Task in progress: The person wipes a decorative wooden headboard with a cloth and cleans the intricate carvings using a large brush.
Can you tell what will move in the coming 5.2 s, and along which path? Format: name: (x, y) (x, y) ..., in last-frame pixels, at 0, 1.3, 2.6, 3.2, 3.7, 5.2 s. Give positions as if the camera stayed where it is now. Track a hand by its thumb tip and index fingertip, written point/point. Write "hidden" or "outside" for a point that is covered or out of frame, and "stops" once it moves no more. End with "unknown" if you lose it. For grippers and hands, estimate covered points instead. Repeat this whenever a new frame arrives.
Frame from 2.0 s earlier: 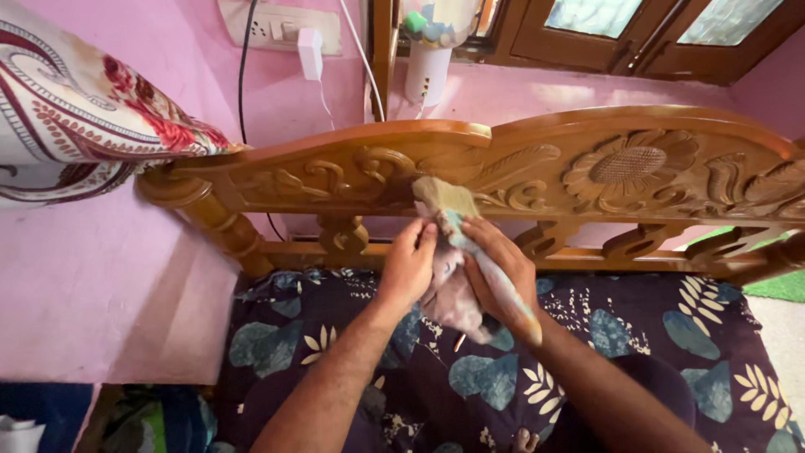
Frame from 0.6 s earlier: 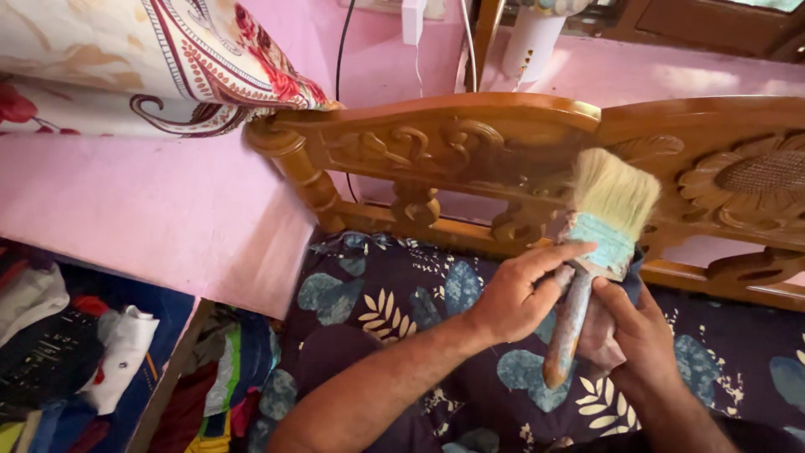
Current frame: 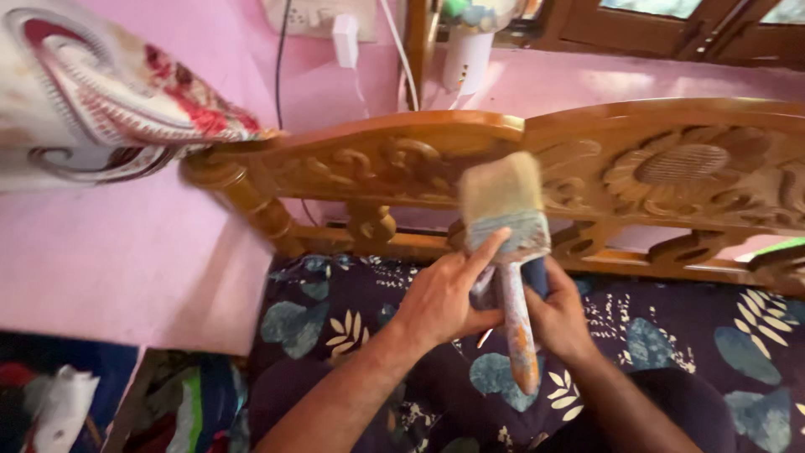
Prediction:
large paintbrush: (509, 252) (510, 276) (385, 219) (388, 221) (374, 217) (411, 238)
blue and pink cleaning cloth: (528, 279) (530, 293) (516, 265) (502, 122) (493, 117) (497, 116)
left hand: (510, 314)/(502, 228) (525, 315)/(508, 252) (400, 216)/(389, 177) (403, 221)/(391, 191) (380, 208)/(365, 182) (427, 238)/(410, 205)
right hand: (515, 283)/(511, 260) (510, 304)/(520, 273) (527, 288)/(542, 252) (497, 157)/(493, 102) (499, 128)/(498, 106) (486, 112)/(501, 107)

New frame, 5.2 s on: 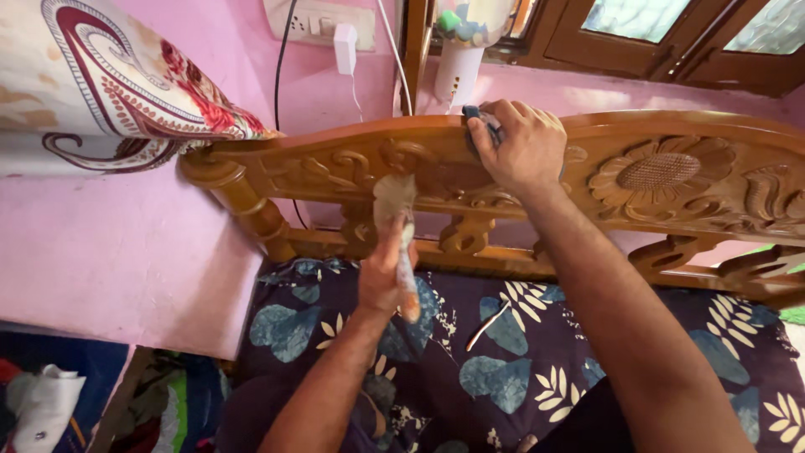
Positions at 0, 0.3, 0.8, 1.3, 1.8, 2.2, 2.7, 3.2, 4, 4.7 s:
large paintbrush: (400, 239) (381, 224) (383, 222) (349, 226) (300, 214) (331, 207) (186, 223) (185, 221) (235, 226) (200, 238)
left hand: (416, 239)/(400, 207) (395, 221)/(378, 192) (391, 229)/(397, 196) (369, 235)/(367, 203) (315, 215)/(306, 189) (348, 216)/(346, 182) (205, 223)/(182, 201) (211, 203)/(198, 198) (257, 216)/(248, 214) (215, 220)/(190, 213)
right hand: (473, 120)/(487, 115) (472, 117)/(487, 111) (473, 118)/(487, 109) (471, 118)/(487, 112) (471, 122)/(488, 115) (471, 120)/(492, 118) (484, 117)/(499, 119) (494, 124)/(504, 126) (479, 119)/(492, 117) (479, 124)/(493, 119)

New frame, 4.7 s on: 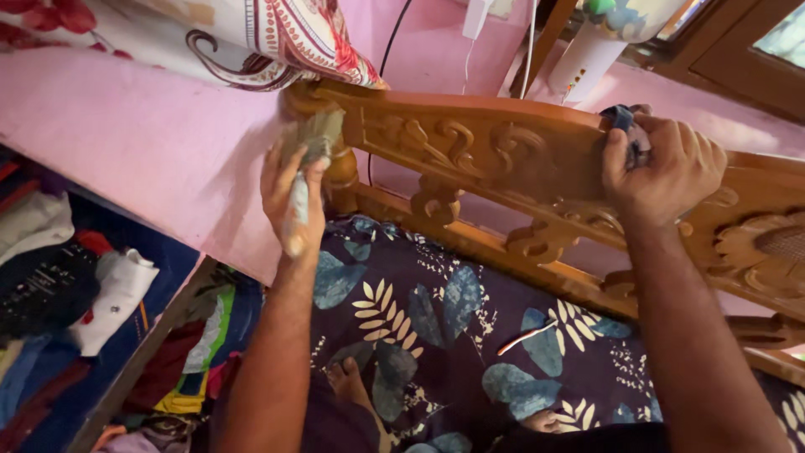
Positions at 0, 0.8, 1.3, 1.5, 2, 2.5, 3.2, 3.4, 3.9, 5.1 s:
large paintbrush: (306, 174) (290, 184) (288, 189) (290, 190) (288, 197) (353, 216) (340, 192) (332, 197) (346, 216) (403, 207)
blue and pink cleaning cloth: (628, 132) (641, 132) (648, 135) (647, 136) (650, 137) (651, 139) (643, 138) (645, 137) stops
left hand: (323, 161)/(304, 147) (272, 174)/(284, 166) (280, 176)/(286, 166) (281, 177)/(291, 168) (265, 181)/(283, 175) (373, 227)/(376, 205) (359, 194)/(357, 175) (351, 196)/(346, 181) (361, 219)/(361, 203) (428, 218)/(430, 197)
right hand: (624, 140)/(641, 139) (640, 142)/(652, 148) (646, 147)/(655, 153) (645, 145)/(657, 151) (652, 148)/(661, 154) (649, 148)/(661, 155) (641, 146)/(652, 148) (642, 148)/(653, 149) (644, 146)/(655, 144) (647, 147)/(659, 145)

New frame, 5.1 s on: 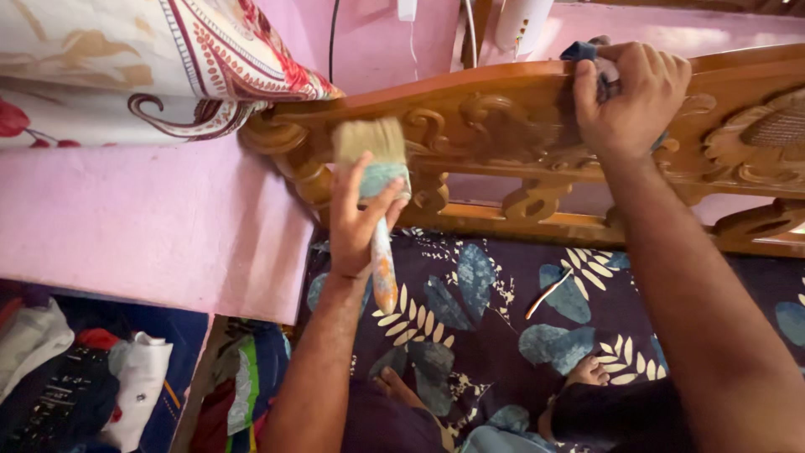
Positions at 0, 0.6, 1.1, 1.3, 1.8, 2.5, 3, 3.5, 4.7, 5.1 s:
large paintbrush: (376, 201) (345, 188) (284, 171) (287, 173) (266, 166) (264, 161) (348, 179) (325, 183) (412, 193) (339, 184)
left hand: (404, 204)/(400, 183) (370, 181)/(365, 163) (306, 158)/(264, 147) (309, 163)/(267, 158) (275, 160)/(267, 155) (269, 156)/(264, 152) (364, 179)/(356, 176) (338, 177)/(309, 150) (426, 223)/(438, 195) (367, 191)/(368, 178)

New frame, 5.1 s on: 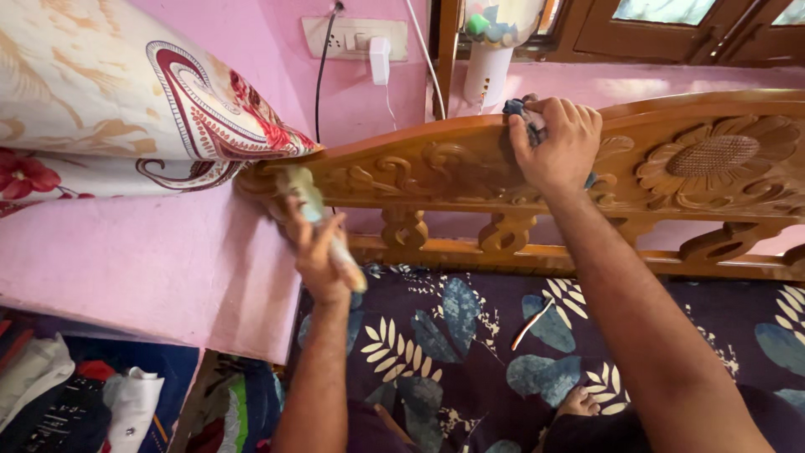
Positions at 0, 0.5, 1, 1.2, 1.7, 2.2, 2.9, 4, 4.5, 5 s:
large paintbrush: (320, 226) (357, 228) (320, 226) (345, 224) (324, 226) (283, 225) (326, 208) (223, 188) (227, 181) (218, 183)
blue and pink cleaning cloth: (526, 118) (524, 118) (525, 116) (526, 115) (527, 115) (526, 119) (526, 115) (324, 166) (274, 153) (290, 155)
cream and red floral curtain: (128, 103) (128, 103) (128, 103) (128, 103) (128, 103) (128, 103) (128, 103) (61, 104) (50, 77) (49, 72)
left hand: (345, 231)/(346, 220) (371, 230)/(374, 216) (313, 225)/(312, 215) (337, 226)/(336, 217) (323, 225)/(319, 218) (288, 220)/(282, 214) (341, 218)/(342, 207) (240, 181)/(235, 172) (242, 171)/(237, 162) (235, 177)/(232, 168)
right hand: (515, 117)/(534, 111) (515, 118)/(531, 111) (516, 116)/(532, 110) (516, 116)/(532, 109) (518, 114)/(535, 109) (516, 118)/(533, 111) (517, 116)/(535, 109) (316, 177)/(306, 146) (269, 185)/(258, 163) (292, 181)/(283, 167)

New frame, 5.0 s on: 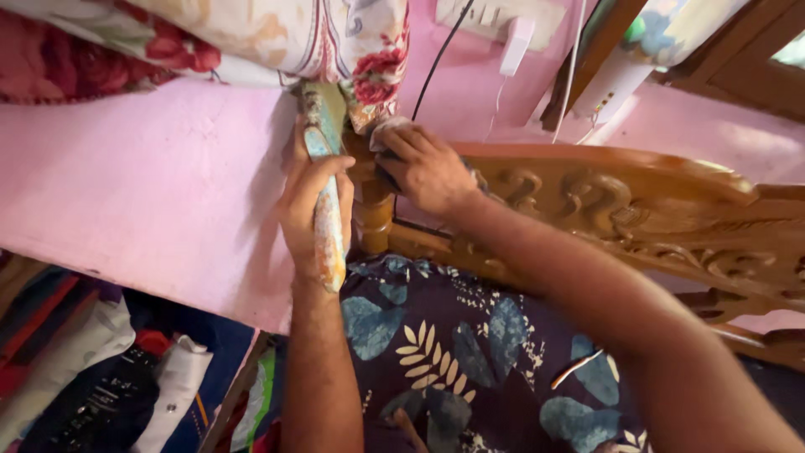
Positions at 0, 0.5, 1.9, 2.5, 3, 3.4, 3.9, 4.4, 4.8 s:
large paintbrush: (324, 174) (322, 172) (323, 179) (316, 179) (313, 196) (357, 214) (375, 210) (369, 227) (407, 235)
blue and pink cleaning cloth: (392, 145) (373, 127) (387, 130) (404, 180) (524, 218) (565, 228) (533, 221) (681, 242) (636, 219)
cream and red floral curtain: (239, 44) (228, 40) (249, 35) (242, 31) (232, 38) (223, 25) (272, 37) (266, 35) (236, 39)
left hand: (344, 170)/(345, 160) (342, 171)/(342, 158) (341, 168)/(343, 155) (333, 165)/(337, 154) (329, 182)/(329, 174) (371, 200)/(372, 190) (389, 196)/(390, 184) (383, 225)/(386, 214) (425, 239)/(426, 227)
right hand: (388, 175)/(380, 156) (356, 151)/(348, 129) (352, 165)/(358, 149) (403, 198)/(363, 171) (531, 226)/(496, 183) (568, 241)/(557, 196) (528, 226)/(508, 186) (704, 220)/(740, 179) (658, 154)/(665, 164)

